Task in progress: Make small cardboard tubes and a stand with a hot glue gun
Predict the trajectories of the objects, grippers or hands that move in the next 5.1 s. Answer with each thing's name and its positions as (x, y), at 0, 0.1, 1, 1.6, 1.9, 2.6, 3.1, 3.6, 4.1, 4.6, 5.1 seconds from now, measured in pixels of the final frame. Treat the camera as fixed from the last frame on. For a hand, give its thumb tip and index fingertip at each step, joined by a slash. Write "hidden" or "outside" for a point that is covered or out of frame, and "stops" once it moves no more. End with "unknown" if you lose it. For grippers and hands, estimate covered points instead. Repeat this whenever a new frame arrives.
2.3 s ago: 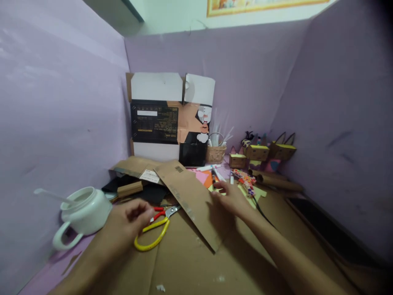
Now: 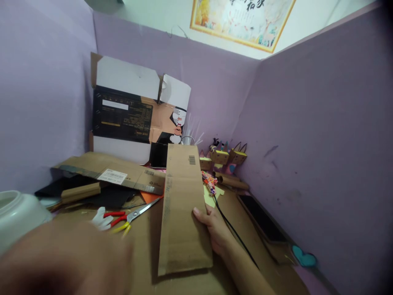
brown cardboard strip with barcode: (184, 205) (183, 210) (173, 222) (176, 224) (176, 226) (175, 223) (176, 222) (177, 226) (176, 229) (178, 230) (176, 237)
right hand: (193, 212)/(189, 205) (192, 214)/(187, 207) (181, 283)/(176, 277) (198, 282)/(187, 288) (188, 289)/(180, 291) (188, 283)/(179, 282) (187, 272)/(182, 276) (186, 285)/(185, 287) (195, 275)/(188, 281) (196, 286)/(190, 287) outside/(189, 288)

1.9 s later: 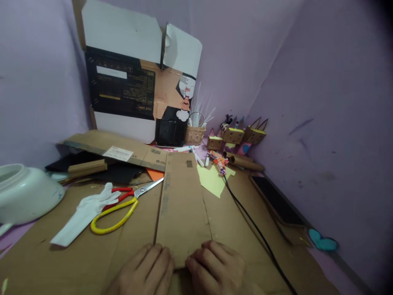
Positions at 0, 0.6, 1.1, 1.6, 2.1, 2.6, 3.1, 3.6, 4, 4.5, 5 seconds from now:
brown cardboard strip with barcode: (182, 203) (181, 200) (182, 199) (184, 203) (182, 205) (184, 207) (182, 214) (185, 209) (184, 219) (184, 205) (186, 205)
right hand: (194, 261)/(186, 262) (194, 255)/(185, 253) (193, 244)/(188, 247) (192, 258)/(191, 259) (201, 249)/(194, 252) (203, 260)/(196, 259) (207, 268)/(195, 260) (204, 244)/(200, 246) (204, 262)/(193, 252) (207, 233)/(197, 230) (206, 225)/(211, 244)

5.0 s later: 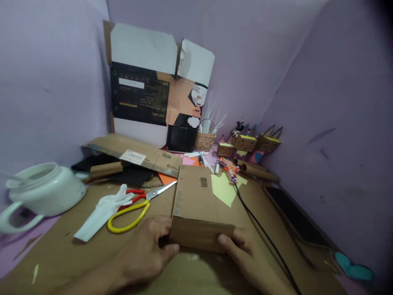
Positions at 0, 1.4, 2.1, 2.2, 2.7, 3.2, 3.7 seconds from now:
brown cardboard strip with barcode: (198, 211) hidden (191, 203) (191, 202) (190, 204) (188, 200) (187, 201)

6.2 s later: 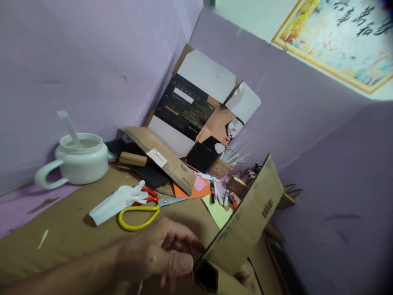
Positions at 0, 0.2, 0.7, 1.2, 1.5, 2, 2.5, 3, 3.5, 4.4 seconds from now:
brown cardboard strip with barcode: (241, 231) (233, 230) (222, 217) (221, 205) (219, 209) (210, 210) (207, 223) (207, 225) (202, 231) (207, 235)
left hand: (198, 268)/(207, 261) (191, 276)/(198, 272) (193, 248)/(191, 228) (200, 258)/(195, 223) (201, 253)/(189, 215) (177, 250)/(186, 235) (187, 256)/(192, 251) (192, 270)/(191, 272) (191, 289)/outside (180, 291)/outside

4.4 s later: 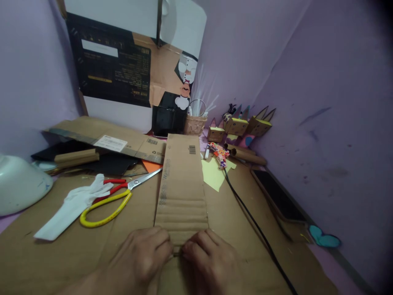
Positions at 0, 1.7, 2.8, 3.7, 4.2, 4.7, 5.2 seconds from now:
brown cardboard strip with barcode: (182, 195) (184, 194) (184, 215) (184, 212) (184, 207) (185, 213) (186, 212)
left hand: (162, 253)/(169, 266) (160, 241)/(170, 243) (156, 263)/(174, 262) (161, 249)/(178, 247) (162, 236)/(176, 230) (149, 241)/(175, 232) (153, 263)/(169, 255)
right hand: (193, 248)/(186, 256) (189, 244)/(183, 246) (210, 285)/(190, 260) (204, 242)/(197, 240) (207, 239)/(198, 229) (211, 235)/(201, 239) (227, 286)/(216, 262)

